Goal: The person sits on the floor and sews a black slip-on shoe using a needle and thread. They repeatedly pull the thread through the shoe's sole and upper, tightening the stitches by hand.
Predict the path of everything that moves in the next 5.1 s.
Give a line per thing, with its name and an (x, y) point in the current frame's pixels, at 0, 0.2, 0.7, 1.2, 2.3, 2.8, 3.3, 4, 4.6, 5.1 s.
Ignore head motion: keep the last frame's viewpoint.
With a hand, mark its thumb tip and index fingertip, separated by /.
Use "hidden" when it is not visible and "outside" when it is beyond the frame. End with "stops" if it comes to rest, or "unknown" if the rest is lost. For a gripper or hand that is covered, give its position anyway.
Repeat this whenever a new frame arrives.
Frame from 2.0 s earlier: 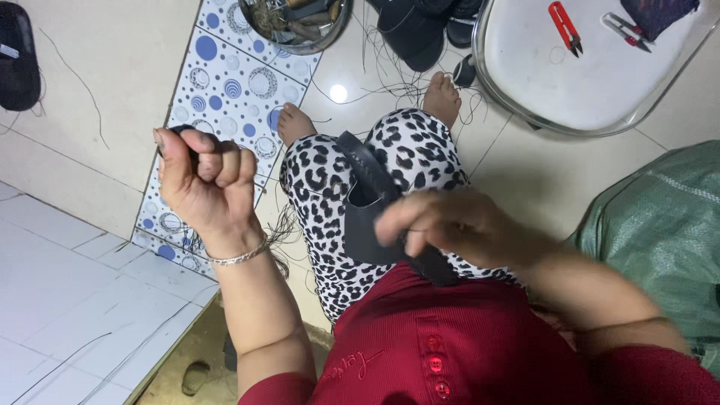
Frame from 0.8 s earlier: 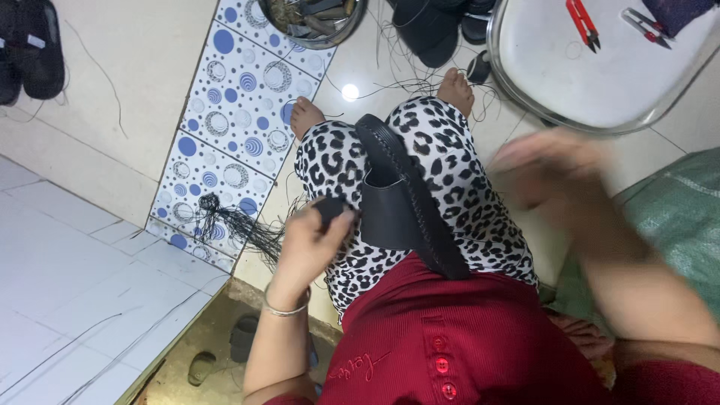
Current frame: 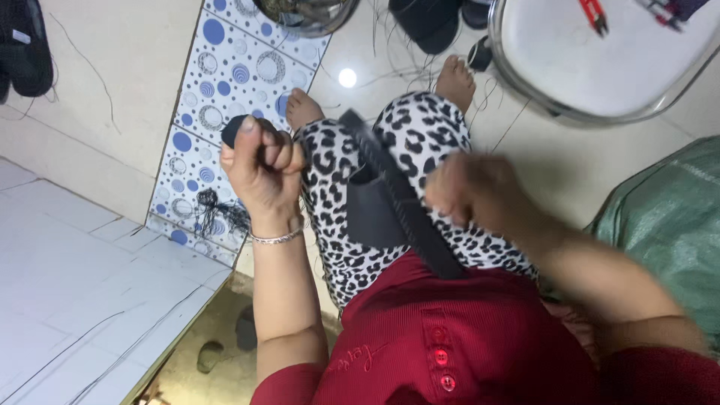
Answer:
black slip-on sandal: (394, 200) (394, 200) (401, 207) (404, 204) (405, 202) (409, 202) (412, 201) (410, 212) (408, 216) (404, 205)
sewing awl with wooden handle: (523, 168) (531, 162) (449, 199) hidden (434, 203) (444, 210) (438, 214) (549, 211) (576, 152) (594, 112)
left hand: (256, 130)/(273, 156) (237, 151)/(241, 155) (416, 263)/(388, 192) (424, 237)/(396, 198) (387, 174)/(380, 141) (387, 196)/(391, 198) (414, 202)/(388, 197) (364, 191)/(367, 187) (440, 261)/(427, 274) (353, 228)/(365, 227)
right hand: (454, 185)/(455, 221) (516, 123)/(505, 136) (461, 215)/(420, 196) (428, 217)/(428, 208) (429, 209)/(429, 198) (440, 218)/(439, 200) (439, 221)/(436, 200) (504, 231)/(488, 216) (440, 219)/(421, 217) (576, 104)/(579, 102)

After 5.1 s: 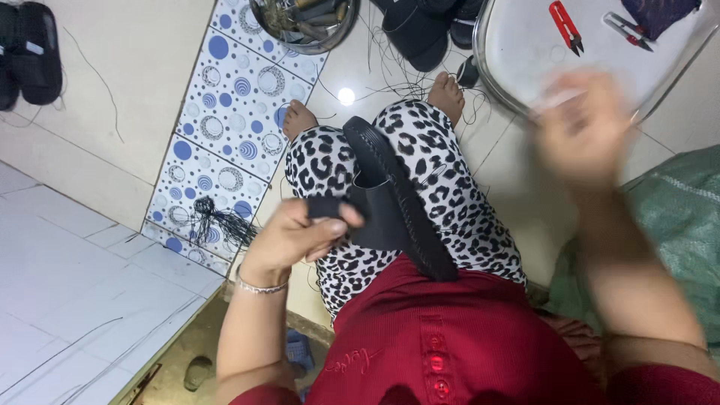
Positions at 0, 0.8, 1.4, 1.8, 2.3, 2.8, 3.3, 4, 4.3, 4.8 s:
sewing awl with wooden handle: (568, 113) (521, 125) (445, 196) (425, 201) (425, 205) (440, 202) (489, 200) (683, 107) (471, 197) (518, 161)
black sewing thread: hidden (454, 175) hidden hidden hidden hidden (433, 203) (553, 132) (536, 134) (511, 138)
left hand: (345, 220)/(357, 220) (243, 125)/(227, 121) (405, 253)/(378, 185) (356, 202)/(352, 192) (357, 190)/(361, 197) (379, 186)/(358, 184) (362, 180)/(362, 185) (202, 171)/(198, 149) (342, 205)/(332, 202) (334, 178)/(315, 182)
right hand: (552, 107)/(554, 104) (480, 130)/(487, 98) (457, 225)/(415, 195) (418, 210)/(419, 189) (420, 212)/(420, 191) (454, 221)/(438, 195) (458, 202)/(449, 209) (638, 85)/(650, 72) (465, 168)/(467, 136) (439, 201)/(424, 227)

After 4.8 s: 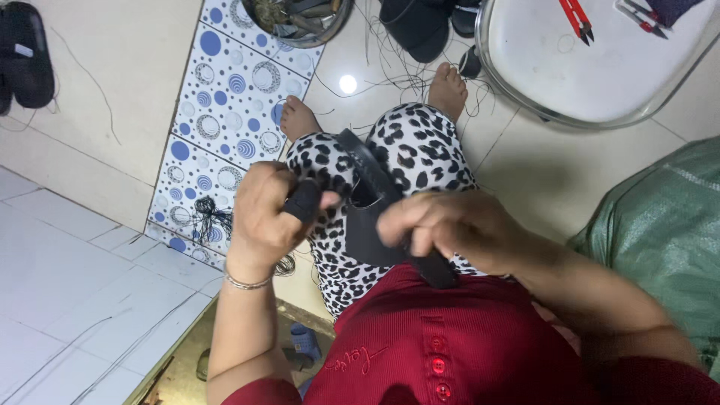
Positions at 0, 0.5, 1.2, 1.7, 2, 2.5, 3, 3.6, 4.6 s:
black slip-on sandal: (385, 214) (394, 208) (392, 210) (393, 208) (392, 208) (390, 209) (389, 214) (401, 219) (383, 208)
sewing awl with wooden handle: (521, 172) (578, 129) (447, 204) (422, 205) (426, 215) (423, 217) (494, 207) (435, 245) hidden
black sewing thread: (515, 147) (492, 149) hidden hidden hidden hidden (429, 206) hidden hidden
left hand: (329, 190)/(309, 194) (202, 200)/(197, 191) (385, 183)/(354, 155) (358, 195)/(351, 158) (351, 222)/(354, 221) (372, 198)/(359, 204) (352, 190)/(359, 175) (362, 200)/(369, 189) (164, 67)/(194, 93)
right hand: (438, 225)/(422, 248) (553, 136)/(551, 108) (474, 225)/(417, 198) (424, 219)/(416, 196) (428, 221)/(416, 201) (426, 227)/(416, 200) (466, 219)/(450, 203) (440, 246)/(431, 240) (436, 211)/(429, 235)

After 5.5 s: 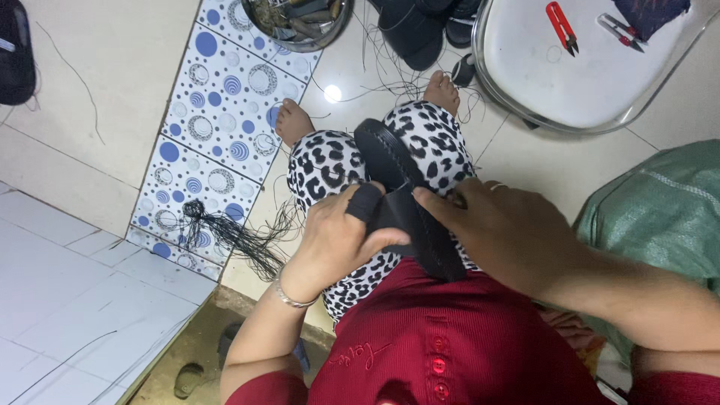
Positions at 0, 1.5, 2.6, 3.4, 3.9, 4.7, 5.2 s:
sewing awl with wooden handle: (452, 199) (431, 204) hidden hidden hidden (442, 187) (435, 190)
left hand: (406, 239)/(379, 197) (386, 180)/(385, 190) (327, 182)/(338, 158) (370, 217)/(366, 173) (314, 195)/(315, 189) (391, 170)/(395, 124) (397, 163)/(381, 131)
right hand: (458, 229)/(424, 193) (428, 212)/(425, 192) (461, 179)/(459, 179) (437, 209)/(433, 219) (488, 149)/(486, 155) (457, 207)/(420, 185) (444, 218)/(416, 186)

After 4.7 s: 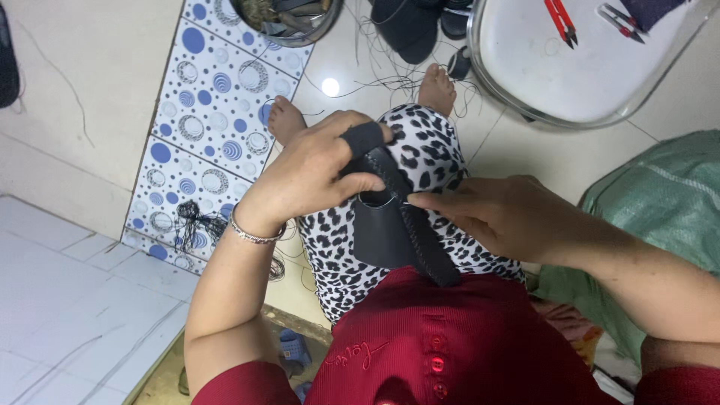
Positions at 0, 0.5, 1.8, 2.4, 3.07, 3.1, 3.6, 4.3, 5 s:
sewing awl with wooden handle: (439, 198) (431, 201) (425, 207) (437, 206) (449, 205) (451, 204) (421, 202) (424, 208) (512, 194)
black sewing thread: hidden hidden (385, 202) hidden hidden hidden hidden (388, 200) (446, 211)
left hand: (386, 185)/(389, 136) (392, 178)/(374, 142) (378, 188)/(361, 203) (373, 199)/(373, 195) (387, 185)/(330, 170) (390, 184)/(335, 166) (358, 215)/(355, 200) (386, 192)/(369, 205) (364, 193)/(365, 192)
right hand: (454, 218)/(416, 197) (441, 229)/(412, 197) (427, 214)/(414, 187) (535, 209)/(511, 182) (467, 228)/(420, 200) (459, 228)/(422, 201) (426, 214)/(412, 185) (428, 216)/(417, 188) (478, 211)/(463, 214)

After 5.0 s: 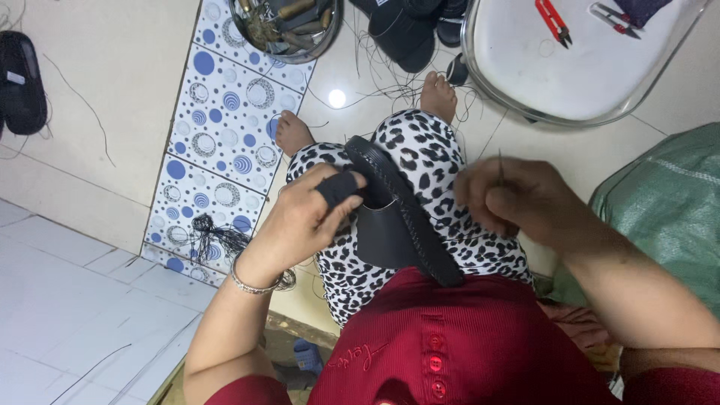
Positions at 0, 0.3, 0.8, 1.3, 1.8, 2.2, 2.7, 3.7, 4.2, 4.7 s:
sewing awl with wooden handle: (503, 189) (481, 205) (498, 170) (511, 140) (524, 112) (437, 200) (396, 196) (417, 209) (502, 218) hidden
black sewing thread: (441, 208) (436, 212) (451, 191) (463, 173) (474, 157) hidden hidden (380, 199) (441, 211) (422, 204)
left hand: (363, 194)/(364, 194) (362, 200)/(354, 208) (294, 181)/(290, 191) (169, 160)/(197, 178) (214, 168)/(218, 167) (382, 233)/(369, 204) (387, 224)/(370, 203) (373, 188)/(367, 192) (356, 181)/(355, 157) (339, 190)/(334, 166)
right hand: (471, 207)/(458, 211) (449, 212)/(445, 225) (495, 122)/(494, 118) (427, 228)/(434, 226) (494, 114)/(488, 95) (456, 222)/(410, 201) (414, 221)/(412, 195) (419, 218)/(410, 197) (463, 243)/(470, 234) (447, 202)/(432, 196)

